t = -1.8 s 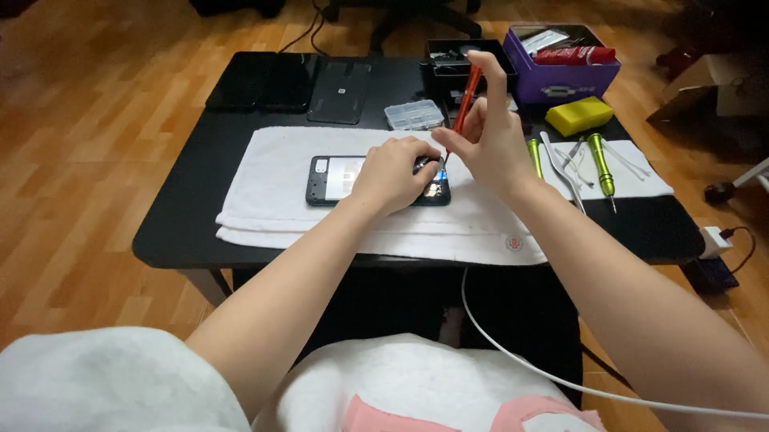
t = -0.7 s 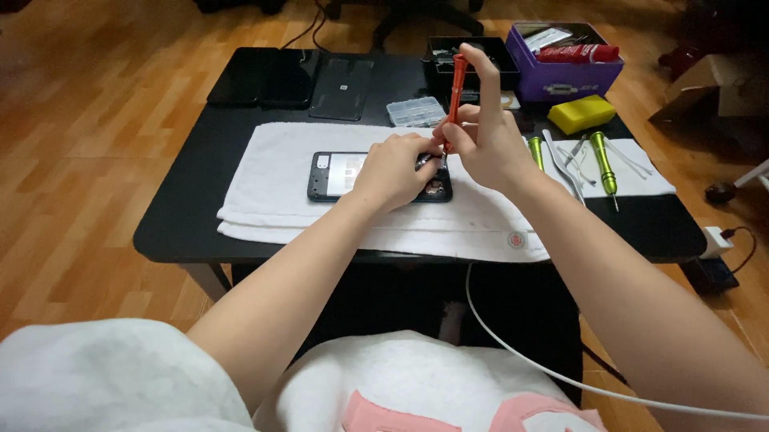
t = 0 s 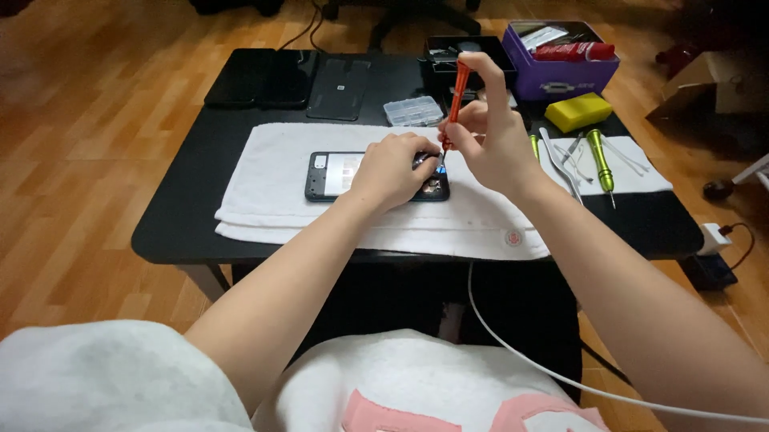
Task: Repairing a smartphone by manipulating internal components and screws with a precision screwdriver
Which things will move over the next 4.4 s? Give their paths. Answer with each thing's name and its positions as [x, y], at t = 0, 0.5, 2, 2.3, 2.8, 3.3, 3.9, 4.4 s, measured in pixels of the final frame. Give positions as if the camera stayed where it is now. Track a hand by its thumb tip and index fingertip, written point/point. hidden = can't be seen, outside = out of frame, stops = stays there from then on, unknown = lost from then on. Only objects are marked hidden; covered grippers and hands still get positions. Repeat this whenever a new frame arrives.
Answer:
left hand: [436, 158]/[439, 154] [438, 158]/[438, 156] [435, 158]/[437, 157] [438, 157]/[439, 155] [436, 158]/[438, 154] [455, 164]/[449, 160] [454, 162]/[445, 161] [455, 146]/[451, 141]
right hand: [451, 127]/[463, 60] [449, 128]/[471, 58] [454, 129]/[461, 57] [437, 132]/[470, 50] [448, 130]/[468, 51] [438, 136]/[453, 54] [446, 125]/[452, 52] [437, 124]/[456, 55]

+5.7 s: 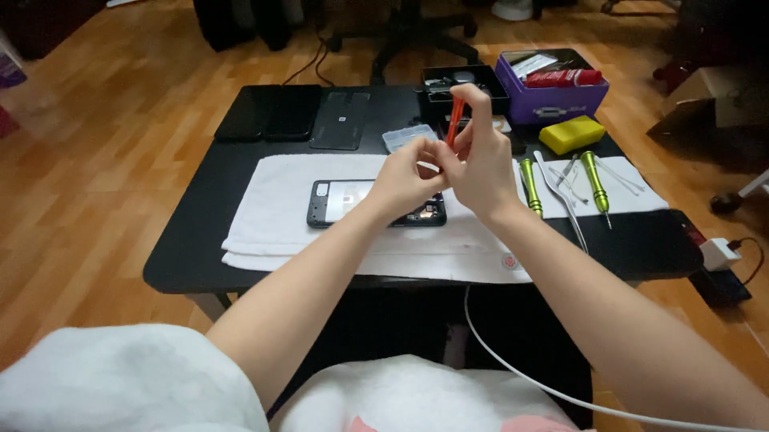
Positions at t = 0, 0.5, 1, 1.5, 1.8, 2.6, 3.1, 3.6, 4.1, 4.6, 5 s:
red precision screwdriver: [452, 132] [447, 133] [452, 133] [449, 133] [436, 133] [464, 140] [453, 135] [507, 145] [503, 160] stops
left hand: [455, 179]/[448, 160] [447, 163]/[456, 165] [448, 160]/[441, 152] [440, 166]/[445, 139] [402, 174]/[422, 156] [418, 172]/[434, 176] [415, 172]/[433, 179] [389, 148]/[398, 128] [405, 150]/[407, 138] [401, 146]/[398, 149] [380, 142]/[399, 145]
right hand: [437, 147]/[453, 89] [444, 156]/[453, 87] [436, 148]/[456, 90] [439, 150]/[450, 91] [430, 152]/[434, 85] [438, 154]/[439, 162] [442, 160]/[445, 159] [478, 147]/[483, 161] [479, 152]/[476, 162] stops

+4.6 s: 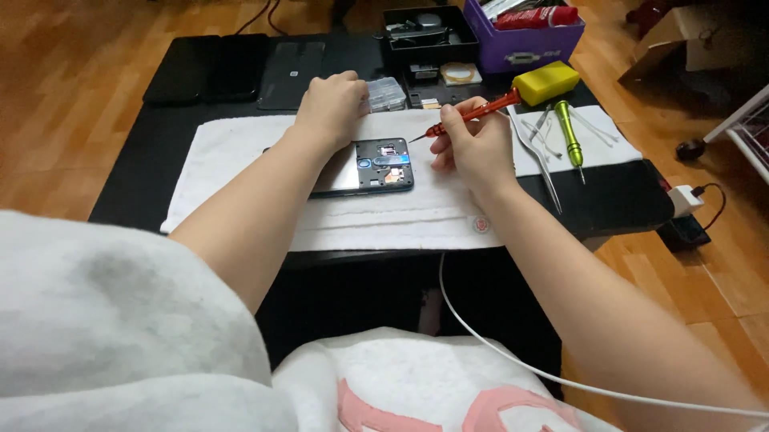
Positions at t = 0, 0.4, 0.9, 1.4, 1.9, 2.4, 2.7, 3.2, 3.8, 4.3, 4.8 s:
left hand: [365, 103]/[362, 107] [340, 99]/[362, 101] [336, 108]/[364, 114] [346, 105]/[367, 111] [342, 104]/[367, 110] [354, 100]/[365, 109] [355, 106]/[364, 103] [349, 97]/[362, 101] [357, 113]/[367, 110] [351, 105]/[362, 94] [358, 105]/[361, 100]

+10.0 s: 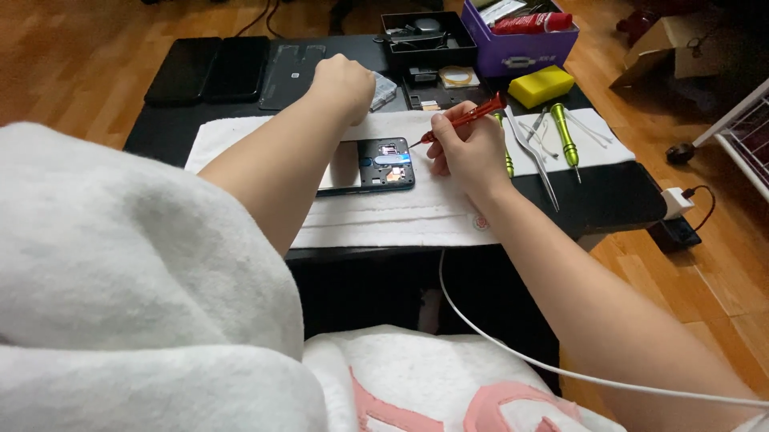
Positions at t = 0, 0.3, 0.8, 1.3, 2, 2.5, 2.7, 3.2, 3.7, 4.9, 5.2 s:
clear plastic compartment box: [382, 91] [381, 92] [379, 92] [379, 91] [382, 89] [382, 91] [381, 91] [378, 91] [374, 92] [357, 91] [357, 91]
left hand: [347, 106]/[353, 106] [347, 105]/[354, 104] [346, 103]/[352, 104] [344, 104]/[351, 104] [346, 105]/[353, 108] [345, 107]/[354, 106] [344, 104]/[353, 110] [351, 107]/[357, 100] [340, 105]/[357, 96] [357, 107]/[376, 102] [393, 110]/[397, 112]

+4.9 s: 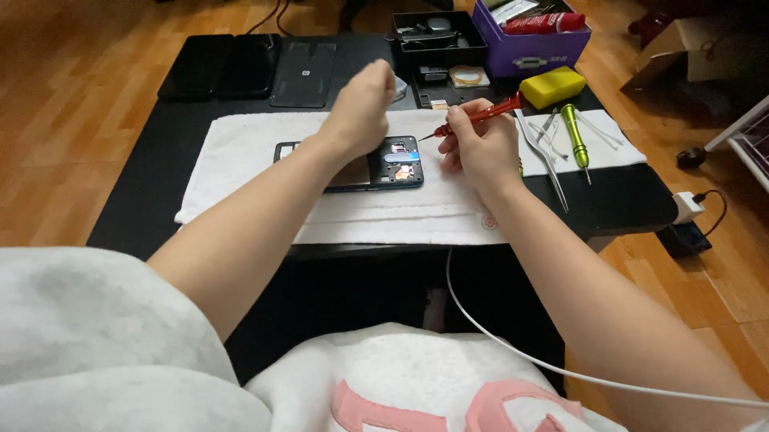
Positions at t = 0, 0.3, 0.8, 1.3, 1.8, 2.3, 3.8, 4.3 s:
red precision screwdriver: [476, 118] [476, 118] [484, 109] [487, 107] [485, 109] [483, 108] [453, 74] [431, 82]
left hand: [369, 105]/[388, 100] [405, 108]/[409, 111] [420, 137]/[419, 120] [418, 136]/[422, 124] [417, 139]/[424, 129] [417, 140]/[426, 130] [406, 127]/[413, 118] [395, 150]/[406, 135]
right hand: [451, 107]/[448, 122] [453, 106]/[450, 124] [469, 93]/[455, 119] [469, 91]/[459, 109] [463, 97]/[454, 112] [455, 100]/[452, 110] [423, 86]/[440, 92] [409, 102]/[425, 105]

